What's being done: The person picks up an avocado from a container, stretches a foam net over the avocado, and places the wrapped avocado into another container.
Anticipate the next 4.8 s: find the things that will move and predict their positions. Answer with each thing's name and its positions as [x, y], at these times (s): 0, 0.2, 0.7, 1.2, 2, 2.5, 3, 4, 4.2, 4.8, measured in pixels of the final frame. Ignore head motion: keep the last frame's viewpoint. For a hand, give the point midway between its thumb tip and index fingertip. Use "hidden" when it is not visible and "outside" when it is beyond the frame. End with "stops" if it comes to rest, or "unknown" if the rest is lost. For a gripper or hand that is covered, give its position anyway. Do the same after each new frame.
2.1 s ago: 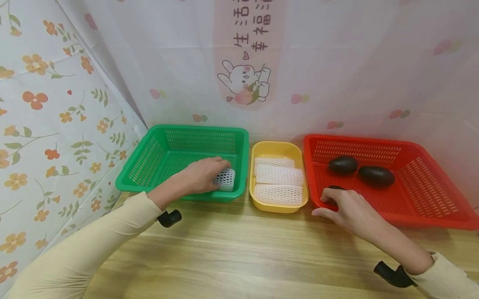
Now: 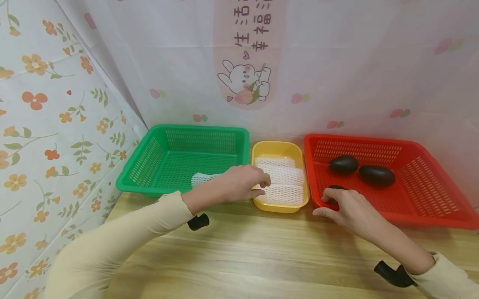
dark avocado: [376, 176] [376, 176] [376, 176] [376, 176] [376, 176] [376, 176] [376, 176] [376, 178] [376, 178] [383, 163]
left hand: [268, 193] [271, 202] [269, 207] stops
right hand: [322, 212] [323, 212] [322, 211] [324, 212] [396, 180] [410, 175] [395, 173] [379, 180] [380, 181] [386, 168]

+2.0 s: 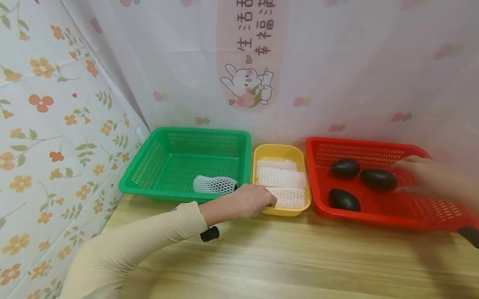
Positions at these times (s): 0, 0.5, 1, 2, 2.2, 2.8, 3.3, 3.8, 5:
dark avocado: [379, 179] [379, 179] [379, 179] [378, 181] [378, 181] [385, 167] [370, 164] [362, 166] [329, 191]
right hand: [397, 184] [411, 179] [396, 177] [380, 184] [381, 185] [388, 171] [372, 168] [361, 171] [331, 198]

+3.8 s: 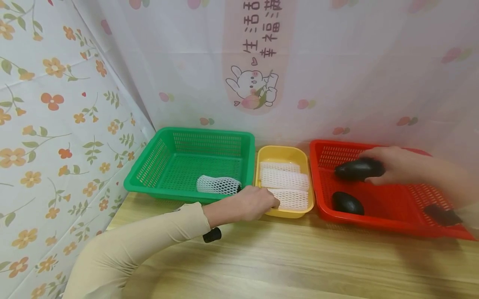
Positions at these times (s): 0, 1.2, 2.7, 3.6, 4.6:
dark avocado: [367, 169] [332, 193] [302, 241] [294, 255] [295, 253]
left hand: [274, 212] [274, 211] [274, 211] [273, 212] [280, 205]
right hand: [365, 174] [334, 200] [304, 243] [295, 259] [296, 258]

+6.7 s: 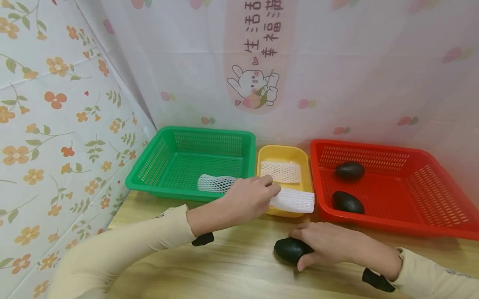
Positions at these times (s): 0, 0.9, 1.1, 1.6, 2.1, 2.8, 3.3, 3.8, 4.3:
white foam net sleeve: [289, 200] [277, 210] [273, 211] [256, 226] [251, 237] [252, 237] [255, 235] [255, 233] [248, 231]
left hand: [273, 197] [258, 205] [257, 206] [246, 223] [242, 232] [248, 233] [257, 234] [267, 239] [264, 242]

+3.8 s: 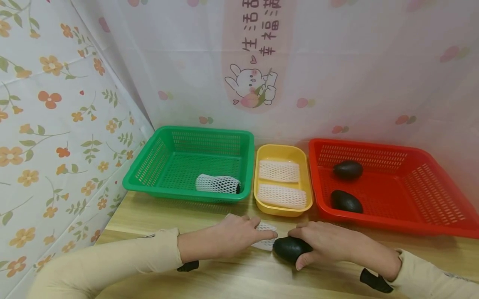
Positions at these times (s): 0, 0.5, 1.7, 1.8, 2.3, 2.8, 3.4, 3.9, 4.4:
dark avocado: [293, 250] [294, 250] [294, 249] [294, 249] [292, 248] [290, 248] [287, 246] [286, 245] [284, 243]
white foam net sleeve: [254, 233] [246, 231] [245, 230] [245, 229] [246, 231] stops
right hand: [294, 256] [295, 254] [295, 255] [295, 254] [294, 253] [291, 251] [287, 249] [286, 250] [280, 247]

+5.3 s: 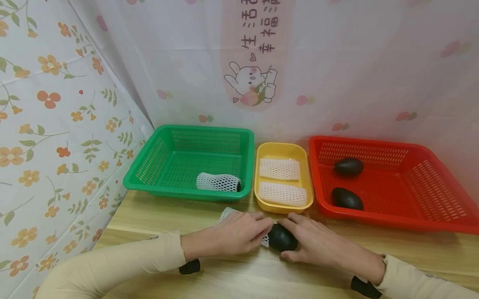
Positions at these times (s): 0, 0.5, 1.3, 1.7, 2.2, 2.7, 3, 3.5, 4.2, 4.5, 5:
dark avocado: [282, 238] [282, 235] [280, 236] [281, 237] [282, 236] [279, 238] [278, 237] [276, 239] [273, 240] stops
white foam net sleeve: [246, 228] [247, 230] [252, 232] [255, 234] [256, 233] [261, 237] [262, 239] [261, 241] [263, 239] stops
left hand: [267, 236] [270, 239] [275, 240] [277, 242] [281, 245] [277, 232] [276, 226] [274, 232] [279, 231] stops

